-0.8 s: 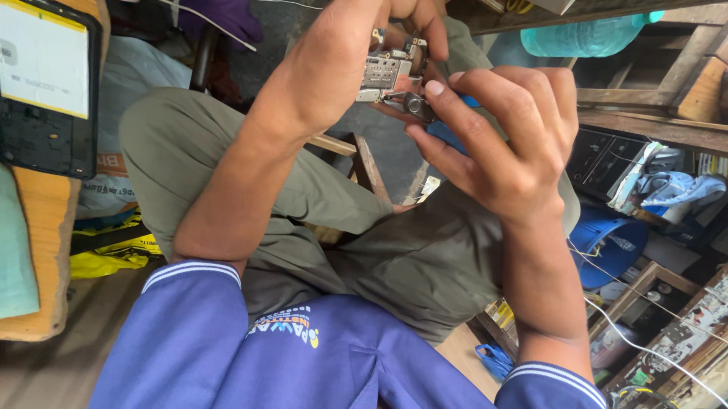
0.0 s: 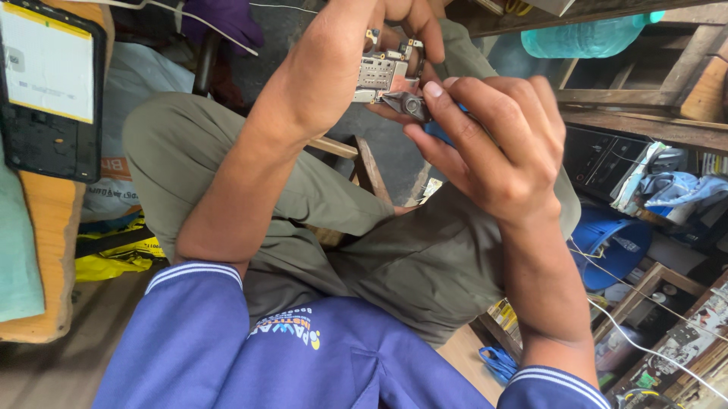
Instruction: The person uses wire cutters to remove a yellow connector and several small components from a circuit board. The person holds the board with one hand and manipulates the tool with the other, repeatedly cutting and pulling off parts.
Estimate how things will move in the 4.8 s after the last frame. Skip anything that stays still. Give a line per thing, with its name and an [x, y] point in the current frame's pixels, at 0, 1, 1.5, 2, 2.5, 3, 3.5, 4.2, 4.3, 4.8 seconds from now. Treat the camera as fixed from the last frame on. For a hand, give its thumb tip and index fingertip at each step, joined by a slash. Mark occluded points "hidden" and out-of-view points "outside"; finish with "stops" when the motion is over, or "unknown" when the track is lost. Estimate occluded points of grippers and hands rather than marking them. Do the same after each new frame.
phone circuit board: [387, 75] [384, 54] [388, 46] [388, 49] [395, 49] [390, 66] [384, 60] [389, 53] [390, 53] [388, 44]
blue-handled wire cutters: [430, 115] [439, 107] [420, 105] [420, 106] [409, 104] [426, 114] [423, 112] [413, 99] [413, 99] [424, 100]
left hand: outside/[423, 51] outside/[420, 14] outside/[412, 19] [396, 6]/[413, 18] [405, 27]/[406, 28] [413, 38]/[417, 38] outside/[416, 7] [413, 18]/outside [409, 12]/outside [414, 20]/outside
right hand: [419, 121]/[432, 86] [433, 113]/[447, 82] [422, 117]/[430, 81] [425, 123]/[427, 84] [414, 109]/[421, 79] [410, 125]/[422, 101] [405, 117]/[425, 81] [419, 111]/[422, 93] [419, 109]/[420, 95] [410, 107]/[429, 78]

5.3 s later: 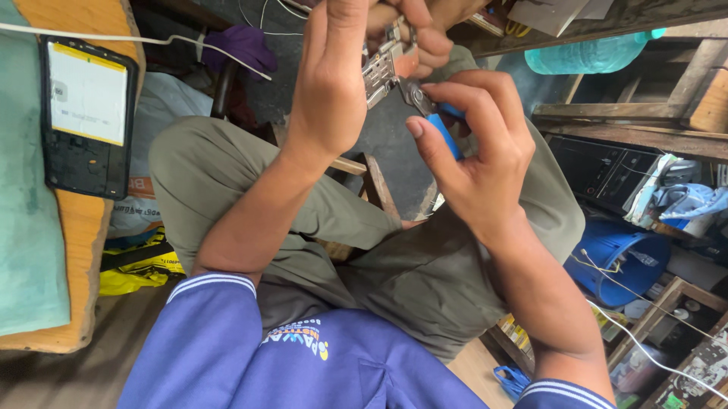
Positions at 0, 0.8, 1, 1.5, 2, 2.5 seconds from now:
phone circuit board: [388, 67] [395, 71] [390, 73] [390, 71] [396, 65] [402, 74]
blue-handled wire cutters: [432, 115] [428, 118] [429, 125] [428, 119] [446, 106] [443, 112]
left hand: outside/[414, 20] outside/[419, 24] outside/[425, 25] outside/[422, 26] outside/[415, 27] outside/[431, 32]
right hand: [413, 119]/[436, 97] [443, 112]/[426, 111] [459, 104]/[418, 123] [447, 113]/[426, 117] [423, 113]/[453, 93] [431, 115]/[448, 101]

